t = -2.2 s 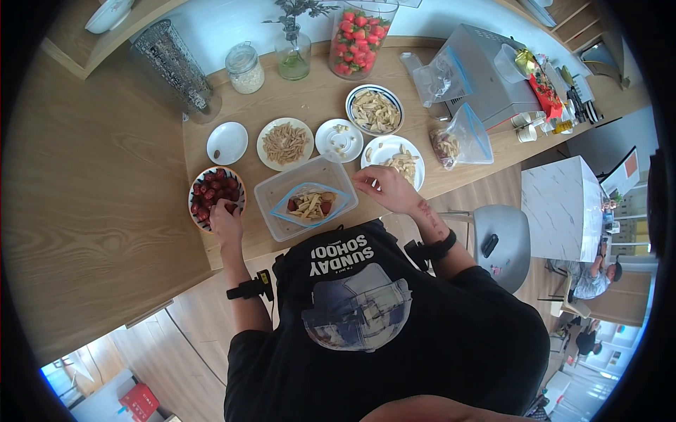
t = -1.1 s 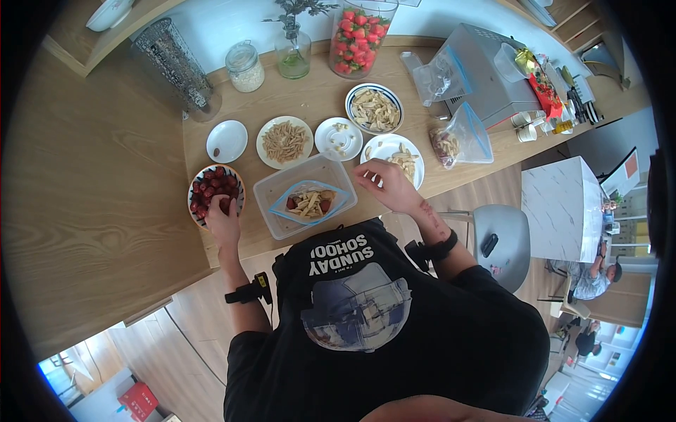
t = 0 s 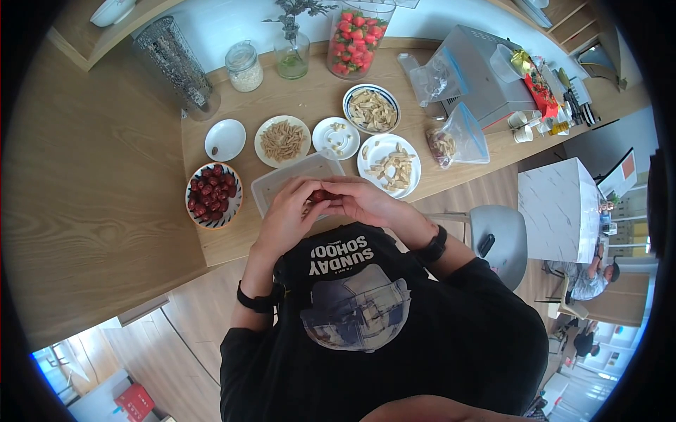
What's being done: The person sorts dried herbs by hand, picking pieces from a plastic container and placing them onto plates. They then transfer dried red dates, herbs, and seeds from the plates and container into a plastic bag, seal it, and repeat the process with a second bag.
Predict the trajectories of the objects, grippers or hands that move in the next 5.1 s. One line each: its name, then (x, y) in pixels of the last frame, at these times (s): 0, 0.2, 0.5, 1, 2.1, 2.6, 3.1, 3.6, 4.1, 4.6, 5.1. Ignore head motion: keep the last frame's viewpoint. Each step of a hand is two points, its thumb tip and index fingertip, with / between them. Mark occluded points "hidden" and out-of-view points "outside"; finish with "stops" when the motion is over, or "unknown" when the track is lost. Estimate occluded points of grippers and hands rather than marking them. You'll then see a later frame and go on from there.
clear zip bag with blue seal, holding herbs and dates: (315, 212) (315, 212) (315, 212) (315, 212) (315, 212) (315, 212) (315, 212) (315, 212) (315, 212) (315, 212) (310, 192)
handful of dried red dates: (321, 196) (316, 197) (315, 195) (315, 194) (314, 194) (309, 206) (309, 206) (309, 206) (309, 206) (309, 206) hidden
handful of dried red dates: hidden hidden hidden hidden hidden hidden hidden (233, 193) (228, 200) (275, 193) hidden
left hand: (324, 202)/(323, 187) (319, 204)/(319, 190) (318, 203)/(318, 187) (319, 202)/(319, 186) (318, 201)/(318, 187) (269, 181)/(266, 179) (235, 206)/(231, 201) (238, 195)/(234, 186) (234, 205)/(229, 196) (286, 200)/(279, 187) (290, 200)/(283, 198)
right hand: (328, 180)/(312, 188) (326, 184)/(312, 189) (324, 185)/(310, 189) (325, 183)/(314, 178) (325, 184)/(314, 178) (352, 159)/(343, 156) (363, 157)/(356, 157) (364, 159)/(357, 159) (363, 160)/(357, 161) (359, 162)/(353, 162) (371, 149)/(370, 146)

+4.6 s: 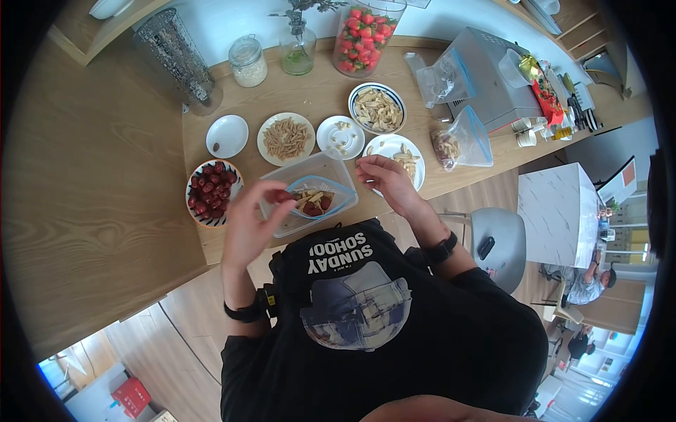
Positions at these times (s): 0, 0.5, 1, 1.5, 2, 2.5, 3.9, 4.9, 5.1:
left hand: (292, 203)/(284, 190) (295, 202)/(288, 200) (280, 208)/(272, 202) (279, 211)/(270, 204) (271, 211)/(262, 204) (266, 209)/(258, 203) (267, 213)/(261, 203) (271, 210)/(262, 199) (272, 210)/(264, 199)
right hand: (365, 164)/(358, 164) (377, 151)/(375, 147) (365, 123)/(372, 107) (367, 120)/(371, 106) (368, 121)/(368, 109) (367, 119)/(368, 110) (363, 116)/(367, 111) (368, 110)/(370, 108) (370, 110)/(371, 106)

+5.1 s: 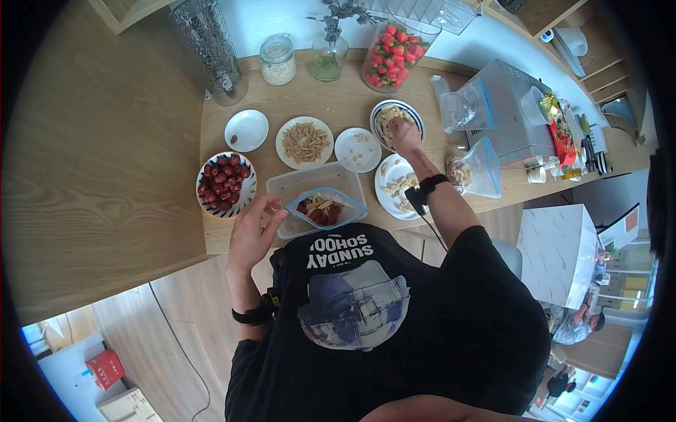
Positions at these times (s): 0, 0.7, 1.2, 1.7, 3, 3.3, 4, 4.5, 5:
handful of pale dried herb slices: (396, 127) (393, 131) (391, 132) (392, 130) (394, 130) (393, 131) (315, 207) (316, 215) (313, 209)
left hand: (285, 212)/(278, 200) (277, 208)/(273, 212) (275, 207)/(270, 210) (274, 208)/(269, 211) (277, 209)/(271, 211) (279, 208)/(274, 206) (290, 211)/(286, 203) (289, 215)/(285, 209) (289, 222)/(281, 208)
right hand: (391, 127)/(392, 123) (386, 133)/(388, 130) (381, 135)/(386, 131) (387, 132)/(390, 129) (388, 133)/(390, 128) (388, 131)/(390, 127) (322, 213)/(315, 204) (328, 217)/(318, 216) (315, 179)/(310, 171)

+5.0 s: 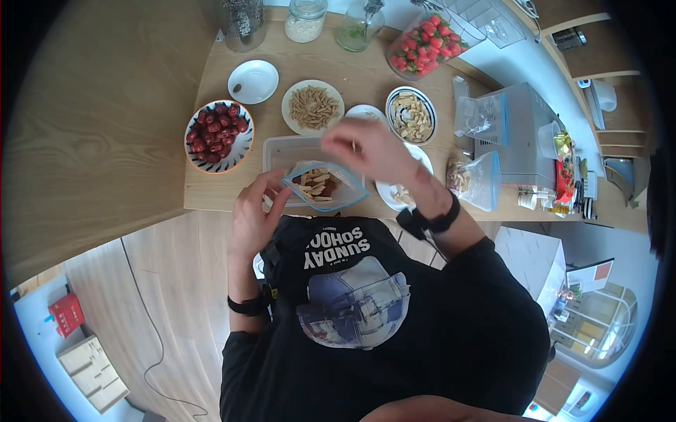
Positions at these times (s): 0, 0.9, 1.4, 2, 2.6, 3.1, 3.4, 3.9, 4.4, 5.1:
pinch of thin dried herb sticks: hidden (307, 105) (310, 104) (306, 115) (314, 184) hidden hidden hidden hidden hidden
pinch of thin dried herb sticks: hidden hidden hidden hidden hidden (318, 110) (313, 113) (319, 147) hidden hidden
left hand: (287, 192)/(281, 175) (251, 227)/(240, 217) (252, 222)/(242, 211) (268, 206)/(257, 189) (288, 194)/(285, 175) (271, 206)/(262, 190) (264, 213)/(253, 198) (279, 199)/(271, 183) (299, 180)/(294, 171) unknown
right hand: (330, 152)/(326, 142) (310, 118)/(309, 105) (316, 114)/(311, 106) (305, 116)/(310, 118) (325, 188)/(318, 183) (317, 126)/(320, 105) (315, 121)/(316, 110) (321, 151)/(319, 146) (364, 135)/(360, 125) (355, 132)/(364, 115)

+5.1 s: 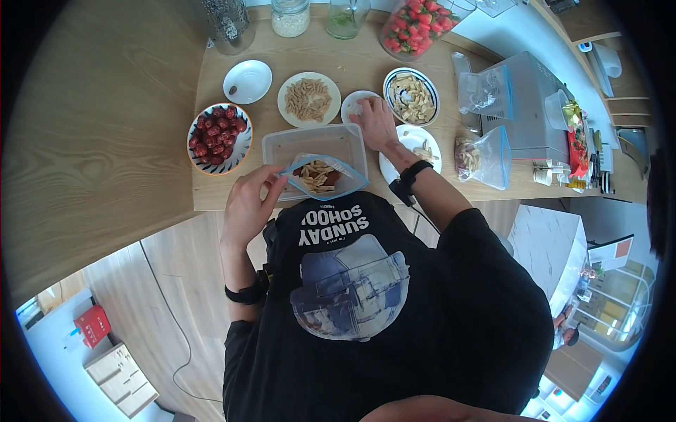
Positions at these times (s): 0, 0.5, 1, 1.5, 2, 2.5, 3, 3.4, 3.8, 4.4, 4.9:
handful of pale seeds: (361, 109) (362, 108) (361, 106) (365, 108) (364, 107) (376, 103) (382, 122) (327, 170) hidden hidden hidden
right hand: (353, 119)/(360, 101) (351, 115)/(358, 101) (351, 110)/(358, 101) (359, 105)/(363, 100) (351, 103)/(360, 103) (365, 92)/(369, 98) (370, 95)/(364, 108) (321, 177)/(315, 167) (344, 161)/(324, 159) (401, 197)/(405, 199) (398, 220)/(391, 204)

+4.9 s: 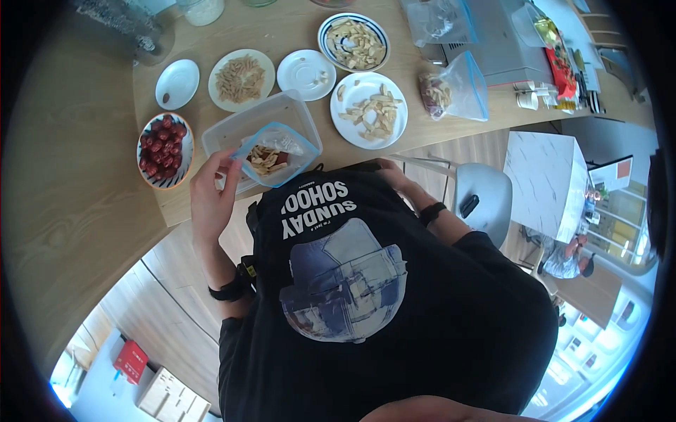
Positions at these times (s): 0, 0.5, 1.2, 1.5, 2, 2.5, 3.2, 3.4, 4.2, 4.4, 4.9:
clear zip bag with blue seal, holding herbs and dates: (275, 155) (270, 157) (276, 136) (317, 161) (354, 163) (360, 153) (434, 133) (469, 110) (425, 66) stops
left hand: (238, 164)/(235, 151) (229, 174)/(225, 162) (215, 165)/(217, 152) (289, 163)/(291, 158) (368, 160)/(366, 160) (386, 136)/(384, 136) (365, 108)/(358, 99) (326, 150)/(318, 145) (322, 187)/(314, 183) (316, 196)/(309, 194) (322, 195)/(313, 192)
right hand: (374, 176)/(364, 161) (337, 165)/(332, 153) (319, 119)/(311, 116) (368, 175)/(360, 133) (420, 171)/(420, 159) (426, 169)/(426, 169) (481, 131)/(481, 143) (483, 92)/(486, 108) (445, 35)/(460, 28) (452, 29)/(467, 28) (446, 31)/(454, 29)

